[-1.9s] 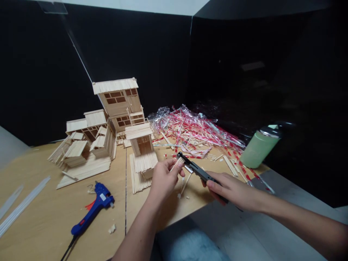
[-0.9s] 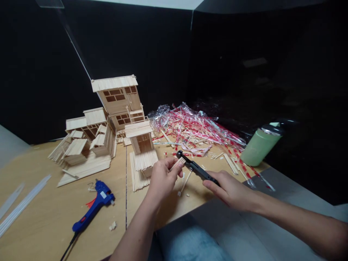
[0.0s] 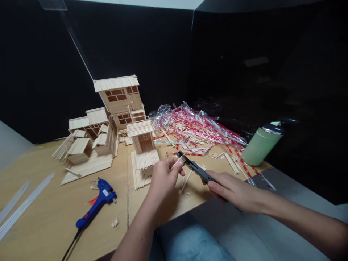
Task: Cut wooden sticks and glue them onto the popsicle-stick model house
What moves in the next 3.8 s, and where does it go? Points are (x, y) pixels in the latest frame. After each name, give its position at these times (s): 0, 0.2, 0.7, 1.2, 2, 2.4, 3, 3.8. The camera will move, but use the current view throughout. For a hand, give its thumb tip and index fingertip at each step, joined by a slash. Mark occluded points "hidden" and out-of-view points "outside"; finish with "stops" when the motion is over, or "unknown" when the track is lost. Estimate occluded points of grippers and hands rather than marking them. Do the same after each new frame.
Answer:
black cutting pliers: (200, 172) (199, 172) (201, 151) (200, 153) (204, 149) stops
small wooden stick panel: (179, 162) (179, 163) (157, 159) (149, 141) (148, 139) (148, 143) stops
left hand: (185, 161)/(183, 173) (186, 161)/(184, 173) (161, 158)/(164, 156) (152, 139)/(149, 138) (148, 141)/(148, 140) (145, 145)/(147, 142) (148, 143)/(149, 142) (147, 142)/(150, 143)
right hand: (205, 183)/(208, 191) (201, 183)/(204, 189) (200, 159)/(209, 152) (201, 157)/(207, 148) (147, 138)/(148, 138) (151, 132)/(149, 129) (152, 134)/(151, 127) (149, 135)/(148, 130)

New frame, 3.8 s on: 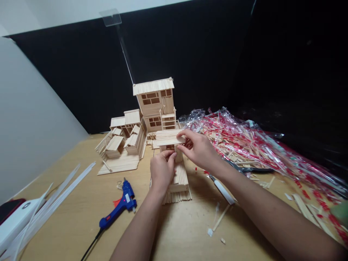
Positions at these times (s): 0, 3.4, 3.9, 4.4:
blue hot glue gun: (125, 200) (125, 200) (123, 205) (199, 224)
left hand: (176, 153)/(178, 153) (155, 248)/(159, 229) (109, 225)/(110, 220) unknown

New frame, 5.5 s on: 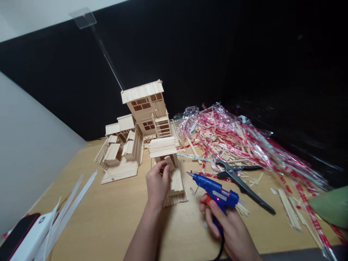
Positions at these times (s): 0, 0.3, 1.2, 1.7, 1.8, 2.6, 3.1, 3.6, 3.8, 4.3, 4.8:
blue hot glue gun: (216, 194) (212, 186) (209, 189) (209, 190) (209, 190) (211, 191) (209, 187) (208, 175) (208, 175) (205, 169) (195, 156)
small wooden stick panel: (169, 163) (176, 171) (174, 170) (172, 169) (171, 168) (168, 167) (165, 164) (170, 161) (171, 161) stops
left hand: (169, 165)/(170, 165) (175, 173)/(177, 173) (174, 173)/(177, 172) (172, 172)/(175, 172) (171, 172)/(174, 171) (169, 170)/(171, 169) (166, 167)/(168, 166) (168, 165)/(170, 163) stops
right hand: (210, 199)/(203, 200) (209, 192)/(197, 197) (205, 196)/(193, 205) (205, 195)/(195, 207) (205, 196)/(196, 208) (208, 196)/(201, 212) (206, 192)/(199, 203) (206, 178)/(197, 184) (205, 179)/(197, 185) (201, 174)/(192, 179) (193, 160)/(182, 161)

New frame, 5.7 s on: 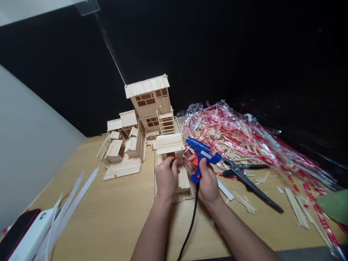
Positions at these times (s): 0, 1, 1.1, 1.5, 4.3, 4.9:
right hand: (202, 158)/(190, 160) (200, 158)/(189, 159) (200, 158)/(188, 159) (200, 157)/(189, 157) (218, 219)/(212, 218) (251, 206)/(251, 208)

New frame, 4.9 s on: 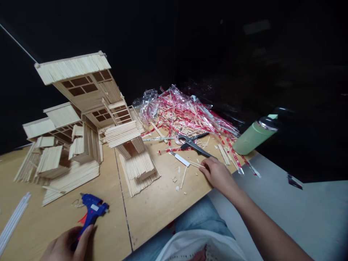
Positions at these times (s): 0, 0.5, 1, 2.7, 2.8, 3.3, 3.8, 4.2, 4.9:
black cutting pliers: (195, 145) (195, 145) (195, 145) (196, 141) (195, 147) (186, 178) (186, 178) (195, 163) (188, 175)
short thin wooden stick: hidden hidden hidden (160, 181) (161, 176) (169, 172) (171, 177) (151, 164) (152, 158)
right hand: (201, 166)/(201, 168) (205, 160)/(203, 161) (210, 141)/(211, 144) (202, 147)/(199, 136) (198, 159)/(197, 152) (191, 192)/(186, 186) (190, 192)/(193, 192) (194, 179)/(203, 187) (190, 186)/(186, 192)

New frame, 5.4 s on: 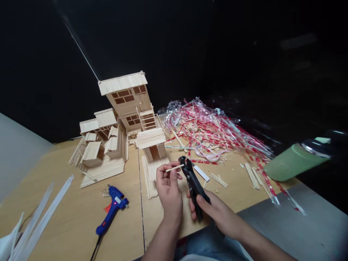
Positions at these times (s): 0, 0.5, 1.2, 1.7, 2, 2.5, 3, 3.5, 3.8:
black cutting pliers: (195, 183) (205, 187) (200, 189) (200, 190) (206, 176) (211, 155) (214, 159) stops
short thin wooden stick: (175, 168) (188, 176) (185, 179) (185, 179) (175, 175) (153, 158) (156, 165) (159, 187) (162, 188)
left hand: (175, 169)/(173, 170) (192, 178)/(189, 180) (185, 180)/(188, 186) (184, 180)/(186, 187) (178, 176)/(177, 176) (146, 157)/(148, 156) (150, 164)/(153, 162) (159, 188)/(162, 189) (162, 188)/(166, 189)
right hand: (196, 193)/(190, 199) (208, 201)/(199, 201) (205, 207)/(200, 206) (203, 207)/(197, 199) (206, 188)/(205, 181) (211, 162)/(215, 148) (160, 167)/(160, 168) (197, 169)/(199, 168) (198, 168)/(199, 171)

